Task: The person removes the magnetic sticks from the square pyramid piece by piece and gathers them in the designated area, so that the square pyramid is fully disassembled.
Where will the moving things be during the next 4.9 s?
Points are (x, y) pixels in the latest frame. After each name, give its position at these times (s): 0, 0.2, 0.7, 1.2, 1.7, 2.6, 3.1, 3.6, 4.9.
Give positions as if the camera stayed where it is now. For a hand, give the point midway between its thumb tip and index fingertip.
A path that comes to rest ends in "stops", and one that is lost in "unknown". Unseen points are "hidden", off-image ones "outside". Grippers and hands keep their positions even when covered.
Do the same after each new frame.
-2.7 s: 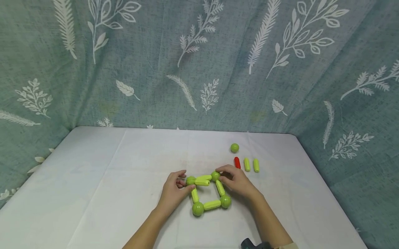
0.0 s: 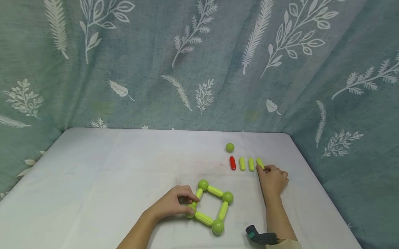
green magnetic ball: (203, 185) (204, 186) (204, 179) (204, 188) (212, 190) (219, 178) (227, 162) (245, 149) (242, 148)
green magnetic ball: (228, 197) (229, 198) (227, 191) (223, 212) (220, 223) (210, 223) hidden hidden (185, 199)
green magnetic ball: (218, 227) (220, 228) (216, 218) (199, 234) (189, 233) (178, 214) (172, 205) (164, 180) hidden
green magnetic ball: (190, 211) (192, 212) (191, 202) (182, 203) (187, 198) (182, 187) (183, 178) (181, 161) (201, 167)
lime magnetic stick: (215, 191) (216, 192) (215, 185) (213, 202) (215, 208) (214, 205) (212, 211) (197, 188) (198, 200)
lime magnetic stick: (223, 211) (225, 211) (223, 203) (211, 222) (205, 228) (187, 214) (177, 207) (171, 185) (182, 184)
lime magnetic stick: (204, 219) (206, 220) (203, 209) (190, 219) (187, 217) (181, 199) (177, 190) (173, 170) (190, 171)
lime magnetic stick: (198, 196) (199, 198) (199, 188) (195, 195) (199, 195) (195, 187) (195, 182) (190, 168) (206, 178)
left hand: (191, 207) (189, 212) (190, 202) (186, 201) (194, 196) (204, 211) (200, 213) (188, 190) (186, 200)
right hand: (255, 167) (253, 167) (229, 167) (194, 188) (198, 193) (203, 174) (219, 157) (236, 147) (237, 145)

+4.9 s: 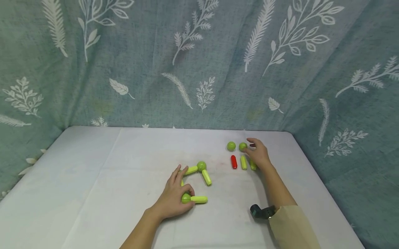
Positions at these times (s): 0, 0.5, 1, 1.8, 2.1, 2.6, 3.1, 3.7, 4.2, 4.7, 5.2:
green magnetic ball: (186, 199) (191, 199) (192, 199) (191, 197) (200, 200) (203, 201) (208, 198) (215, 199) (229, 191) (236, 172) (261, 149)
green magnetic ball: hidden hidden (183, 174) (179, 176) (182, 183) (182, 187) (184, 191) (187, 197) stops
green magnetic ball: (201, 166) (204, 166) (204, 166) (199, 163) (197, 164) (197, 166) (193, 167) stops
lime magnetic stick: (199, 199) (204, 199) (205, 199) (232, 184) (236, 180) stops
lime magnetic stick: (183, 183) (185, 183) (186, 184) (186, 187) (192, 192) (193, 194) (196, 194) (201, 197) stops
lime magnetic stick: (191, 170) (194, 169) (194, 169) (188, 169) (190, 172) (190, 174) (189, 176) stops
left hand: (187, 199) (187, 198) (188, 198) (186, 194) (186, 191) (187, 193) (189, 195) stops
right hand: (238, 144) (216, 166) (193, 199) (222, 177) (225, 174) (225, 176) (220, 176) (201, 200) (212, 180) (225, 165) (251, 145)

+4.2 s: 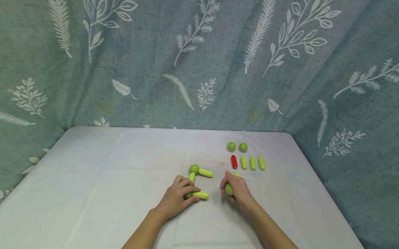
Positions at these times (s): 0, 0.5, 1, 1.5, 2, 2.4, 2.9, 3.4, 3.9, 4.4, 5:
green magnetic ball: (229, 189) (237, 171) (260, 149) (255, 146) stops
green magnetic ball: (188, 195) (188, 195) (187, 195) (188, 194) (192, 194) (195, 194) (196, 193) (197, 194) (197, 194) (197, 193) (197, 198)
green magnetic ball: (194, 169) (194, 169) (194, 169) (194, 169) (193, 169) (194, 169) (194, 169) (195, 169) (195, 169) (194, 169) (187, 175)
lime magnetic stick: (201, 196) (201, 195) (200, 195) (202, 195) (206, 193) (208, 191) (209, 190) (209, 190) (209, 191) (218, 185) (246, 176)
lime magnetic stick: (192, 177) (192, 178) (192, 177) (192, 177) (193, 179) (194, 179) (195, 179) (196, 179) (196, 179) (196, 179) (196, 185)
right hand: (213, 179) (225, 165) (251, 145) (246, 145) (247, 144) (249, 146) (213, 177) (195, 192) (196, 193) (204, 185) (236, 169)

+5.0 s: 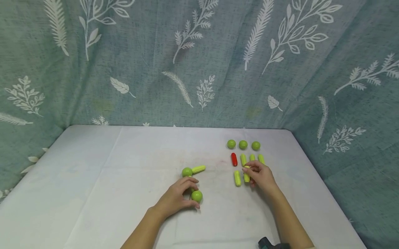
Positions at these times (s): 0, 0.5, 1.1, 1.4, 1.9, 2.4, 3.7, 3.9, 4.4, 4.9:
green magnetic ball: (197, 196) (201, 195) (207, 194) (213, 185) (214, 190) (216, 192) (268, 144) (269, 146) (268, 145) (266, 146)
green magnetic ball: (187, 173) (183, 175) (183, 181) (187, 188) (187, 191) (188, 193) (193, 189) stops
lime magnetic stick: (196, 183) (196, 188) (195, 187) (201, 186) (201, 190) (201, 193) (206, 190) stops
lime magnetic stick: (199, 169) (193, 169) (191, 171) (187, 172) (187, 175) (189, 177) stops
left hand: (191, 199) (190, 190) (183, 182) (187, 188) (189, 191) (189, 193) (189, 189) stops
right hand: (236, 167) (235, 172) (236, 176) (233, 171) (202, 190) (204, 191) (259, 143) (262, 144) stops

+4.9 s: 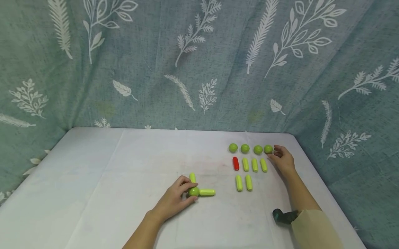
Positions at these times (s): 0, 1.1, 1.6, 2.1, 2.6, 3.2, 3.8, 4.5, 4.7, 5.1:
lime magnetic stick: (207, 192) (209, 193) (210, 195) (213, 194) (222, 201) (242, 182) (257, 184) stops
lime magnetic stick: (193, 178) (193, 180) (195, 182) (195, 182) (195, 181) (195, 180) (195, 180) (202, 182) (204, 189) (210, 201)
right hand: (264, 150) (217, 179) (194, 197) (194, 195) (207, 203) (231, 179) (247, 179) (250, 175) (248, 169) (211, 190)

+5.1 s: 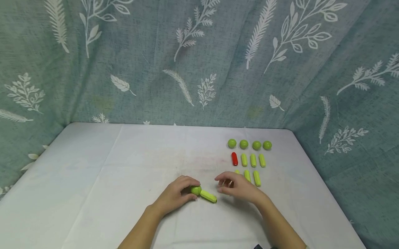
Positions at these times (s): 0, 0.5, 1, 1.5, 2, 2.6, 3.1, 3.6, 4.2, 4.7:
green magnetic ball: (196, 190) (197, 190) (197, 179) (208, 169) (214, 160) (218, 148) (217, 144) stops
lime magnetic stick: (209, 196) (207, 194) (222, 198) (252, 188) (269, 174) stops
left hand: (191, 192) (192, 190) (192, 179) (203, 168) (207, 159) (211, 148) (211, 143) stops
right hand: (210, 186) (197, 197) (210, 195) (241, 184) (259, 170) (260, 172) (258, 169) (248, 174) (248, 178) (248, 179)

